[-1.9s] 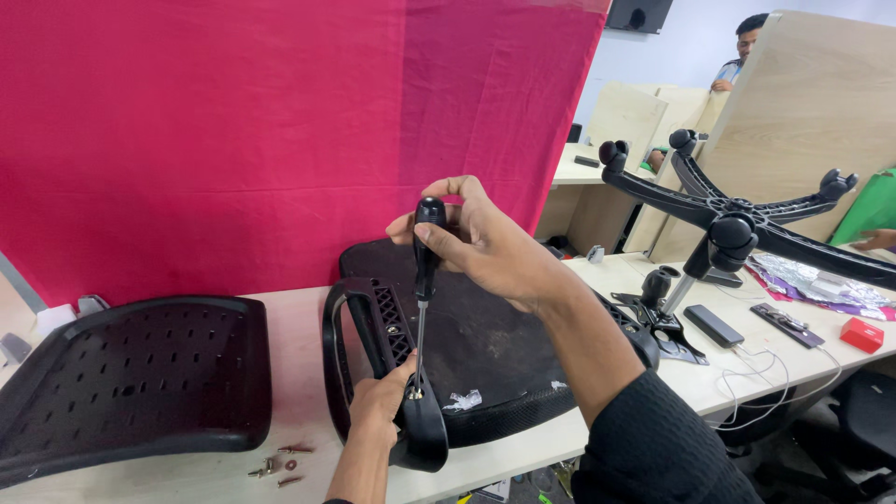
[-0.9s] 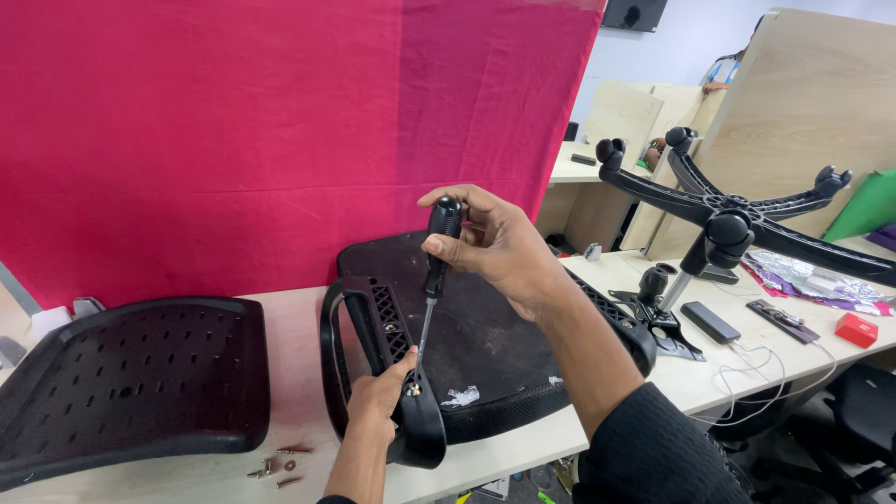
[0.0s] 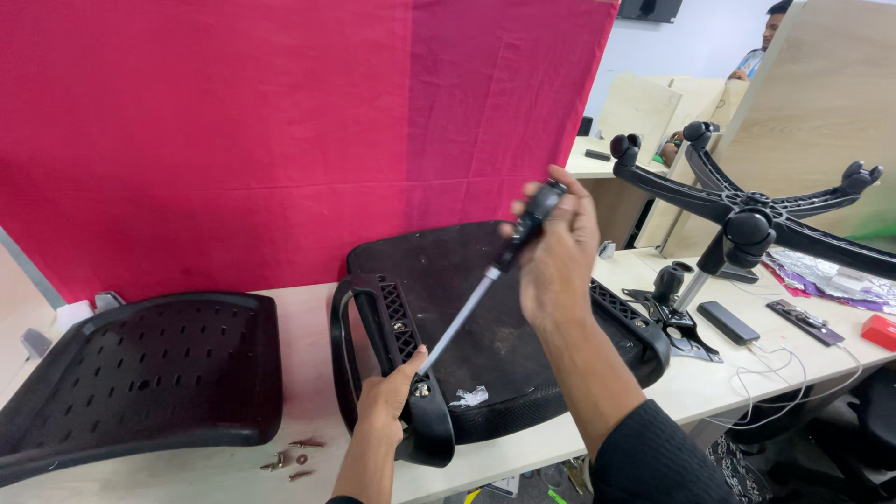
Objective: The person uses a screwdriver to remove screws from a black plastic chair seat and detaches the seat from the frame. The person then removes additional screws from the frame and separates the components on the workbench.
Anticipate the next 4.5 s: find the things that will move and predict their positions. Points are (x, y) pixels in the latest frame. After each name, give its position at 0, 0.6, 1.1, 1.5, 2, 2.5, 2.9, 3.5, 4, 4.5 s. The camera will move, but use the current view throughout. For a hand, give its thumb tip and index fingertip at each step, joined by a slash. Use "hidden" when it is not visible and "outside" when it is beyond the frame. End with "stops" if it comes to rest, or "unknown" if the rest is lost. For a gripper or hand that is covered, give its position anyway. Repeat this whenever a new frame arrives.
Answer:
black-handled screwdriver: (498, 266) (469, 498) outside outside (476, 500) (489, 495) (495, 482) (477, 497) outside (499, 305)
black padded chair seat: (487, 329) (487, 329) (491, 319) (486, 315) (487, 320) (493, 317) (485, 316) (478, 323) (475, 316) (461, 319)
left hand: (424, 350)/(408, 380) (418, 348)/(403, 377) (428, 375)/(422, 370) (426, 389)/(423, 384) (416, 378)/(429, 374) (428, 387)/(431, 379) (362, 325)/(355, 354) (412, 338)/(421, 354) (419, 335)/(410, 342) (418, 335)/(409, 348)
right hand: (555, 190)/(540, 171) (446, 395)/(454, 435) (440, 406)/(459, 438) (441, 405)/(463, 432) (446, 391)/(469, 423) (480, 387)/(478, 421) (477, 373)/(482, 411) (469, 392)/(466, 429) (460, 410)/(475, 442) (535, 212)/(548, 252)

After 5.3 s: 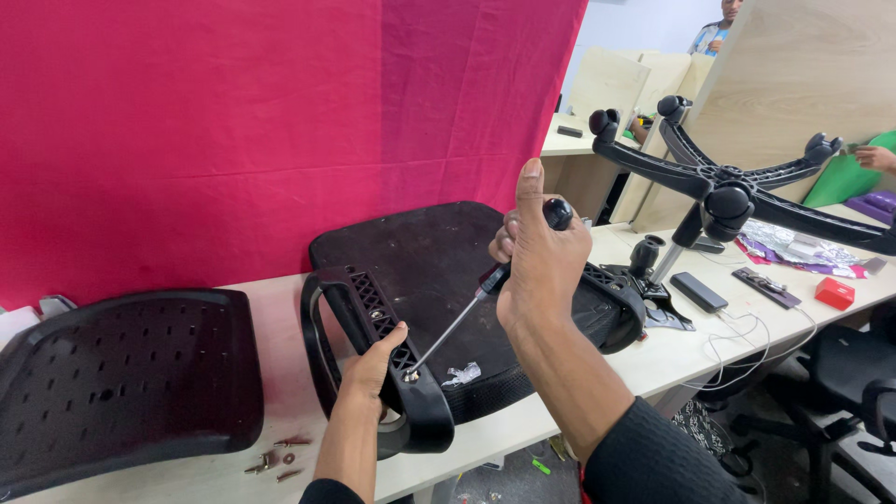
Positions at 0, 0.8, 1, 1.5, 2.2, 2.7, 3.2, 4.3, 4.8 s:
black-handled screwdriver: (489, 286) (480, 271) (477, 272) (441, 258) (432, 254) (418, 259) (403, 247) (397, 232) (408, 231)
metal screw: (412, 375) (407, 370) (408, 376) (402, 369) (404, 367) (408, 378) (405, 369) (402, 358) (403, 356)
left hand: (404, 325)/(397, 342) (400, 327)/(395, 345) (401, 328)/(396, 347) (399, 323)/(395, 341) (400, 320)/(398, 337) (401, 327)/(397, 342) (399, 319)/(398, 336) (396, 312)/(389, 335) (396, 314)/(380, 354)
right hand: (535, 167)/(533, 219) (513, 182)/(514, 196) (502, 184)/(506, 197) (432, 171)/(450, 162) (419, 167)/(436, 156) (400, 160)/(409, 173) (399, 162)/(390, 153) (382, 152)/(370, 113) (397, 150)/(390, 109)

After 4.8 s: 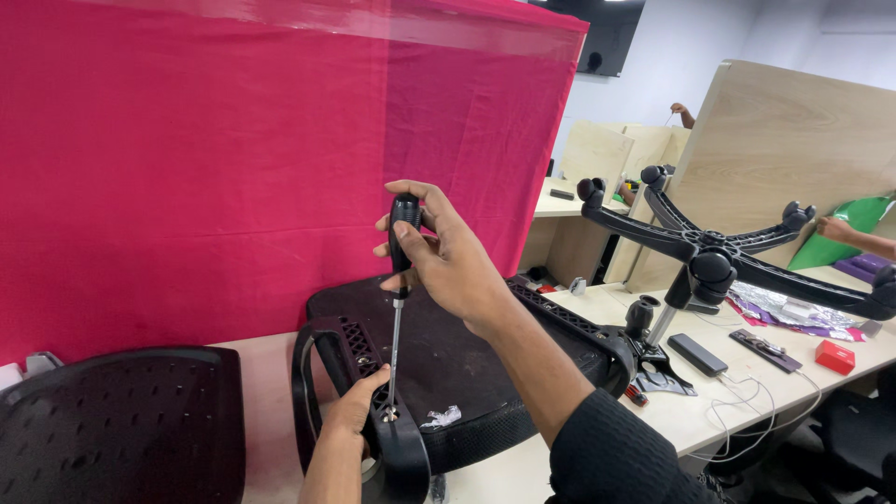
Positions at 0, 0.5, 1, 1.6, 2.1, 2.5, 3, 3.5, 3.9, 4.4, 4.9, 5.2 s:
black-handled screwdriver: (399, 294) (399, 294) (397, 293) (401, 291) (414, 354) (431, 391) (436, 399) (427, 413) (447, 456) (450, 475) (437, 472) (428, 462)
black loop armrest with silver trim: (353, 402) (353, 402) (352, 403) (351, 405) (351, 406) (350, 405) (355, 410) (348, 426) (337, 441) (339, 450) (340, 442) (342, 415)
metal screw: (391, 414) (389, 415) (387, 413) (386, 412) (382, 411) (386, 416) (392, 422) (397, 467) hidden hidden hidden hidden
left hand: (389, 371)/(372, 412) (388, 372)/(377, 407) (388, 367)/(386, 386) (385, 367)/(381, 381) (382, 371)/(386, 384) (380, 361)/(396, 388) (386, 373)/(394, 387) (394, 400)/(392, 425) (400, 429)/(395, 457) (410, 442)/(408, 468) (399, 446)/(384, 452) (396, 436)/(377, 435)
right hand: (391, 223)/(387, 187) (391, 228)/(397, 204) (402, 233)/(399, 224) (407, 245)/(393, 247) (373, 384)/(407, 368) (383, 418)/(385, 399) (389, 416)/(382, 393) (412, 412)/(417, 416) (417, 437)/(420, 446) (422, 455)/(425, 467) (418, 442)/(416, 467) (412, 423)/(402, 451)

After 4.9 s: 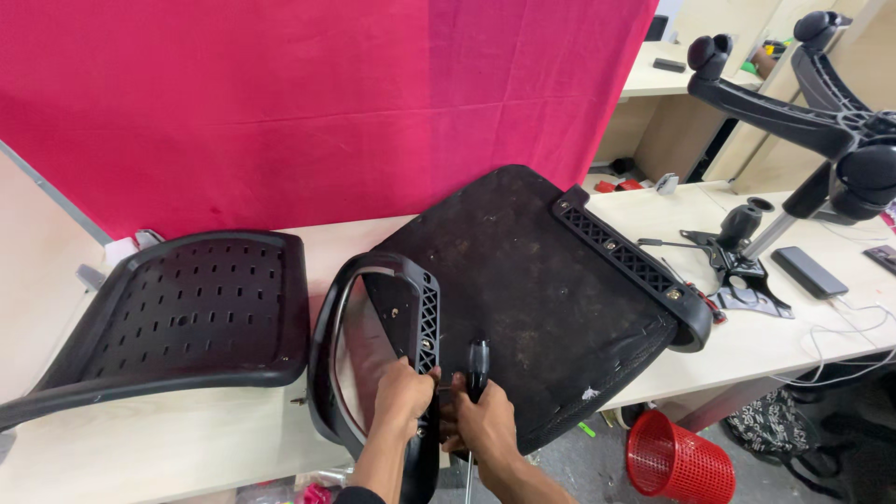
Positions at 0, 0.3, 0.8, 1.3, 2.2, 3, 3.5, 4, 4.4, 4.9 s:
black-handled screwdriver: (475, 406) (464, 400) (323, 379) (213, 410) (340, 436) (344, 439) (339, 472) (391, 440) (540, 453) (639, 442)
black padded chair seat: (518, 305) (518, 305) (518, 305) (518, 305) (518, 305) (518, 305) (518, 305) (518, 305) (462, 288) (502, 308)
black loop armrest with silver trim: (375, 364) (375, 340) (281, 304) (185, 353) (207, 306) stops
metal screw: hidden hidden hidden hidden (151, 357) (213, 413) (252, 448) (273, 410) stops
left hand: (438, 369)/(424, 371) (433, 364)/(414, 359) (273, 373)/(278, 351) (158, 407)/(168, 377) (157, 356)/(157, 356) (243, 402)/(255, 390) (286, 444)/(285, 440) (344, 461)/(344, 463) (443, 440)/(457, 459) (444, 424)/(453, 439)
right hand: (455, 375)/(453, 397) (448, 359)/(437, 384) (296, 338)/(284, 367) (190, 365)/(185, 398) (321, 403)/(331, 409) (346, 406)/(346, 414) (353, 435)/(337, 447) (395, 411)/(393, 418) (541, 404)/(535, 416) (624, 398)/(618, 407)

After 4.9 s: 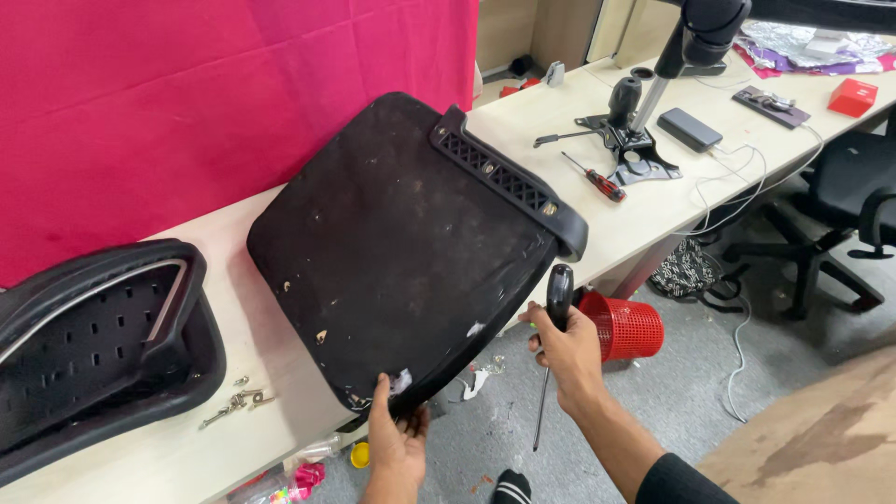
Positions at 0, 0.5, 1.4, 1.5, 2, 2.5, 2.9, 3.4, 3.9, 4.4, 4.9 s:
black-handled screwdriver: (552, 343) (519, 331) (525, 267) (527, 252) (504, 211) (477, 79) (456, 75) (453, 79) (444, 75) (439, 73) (427, 80)
black padded chair seat: (403, 255) (395, 263) (384, 253) stops
left hand: (380, 380)/(399, 388) (360, 383)/(383, 404) (420, 339)/(417, 334) (448, 329)/(442, 324) (445, 290)/(455, 286) (466, 183)/(439, 159) (476, 170)/(430, 152) stops
right hand: (532, 308)/(529, 317) (487, 307)/(489, 317) (508, 247)/(523, 242) (513, 231)/(535, 225) (516, 182)/(525, 170) (480, 55)/(497, 32) (456, 60)/(473, 35) (446, 61)/(470, 31) (428, 58)/(457, 20) (423, 57)/(448, 21) (413, 68)/(430, 29)

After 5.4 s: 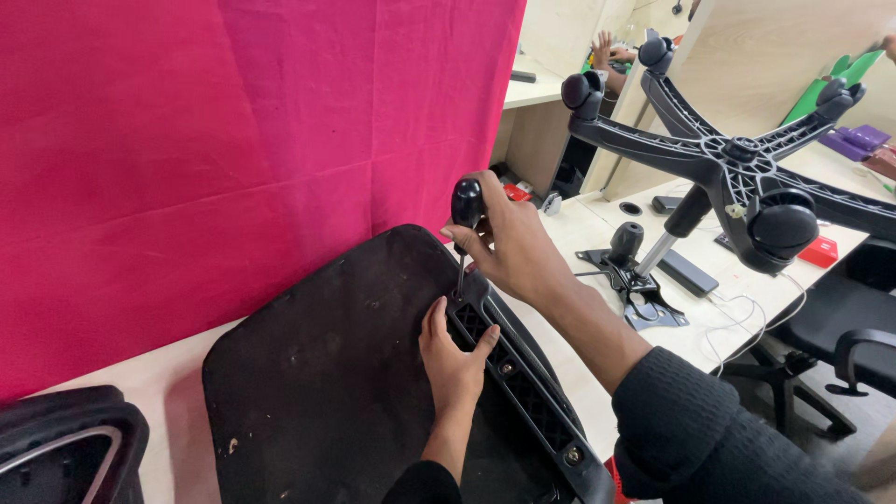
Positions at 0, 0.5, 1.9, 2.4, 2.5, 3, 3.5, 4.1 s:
black-handled screwdriver: (462, 244) (462, 233) (454, 228) (453, 229) (451, 231) (441, 232) (431, 246) (427, 239)
left hand: (497, 329)/(442, 298) (496, 328)/(440, 297) (495, 323)/(443, 292) (493, 323)/(441, 291) (495, 324)/(443, 291) (457, 269)/(463, 270) (449, 272)/(457, 273) (450, 274)/(453, 272)
right hand: (448, 230)/(465, 191) (435, 203)/(449, 179) (431, 197)/(440, 180) (434, 207)/(440, 194) (431, 210)/(435, 199) (409, 202)/(420, 192) (383, 176)/(414, 214) (383, 146)/(410, 212)

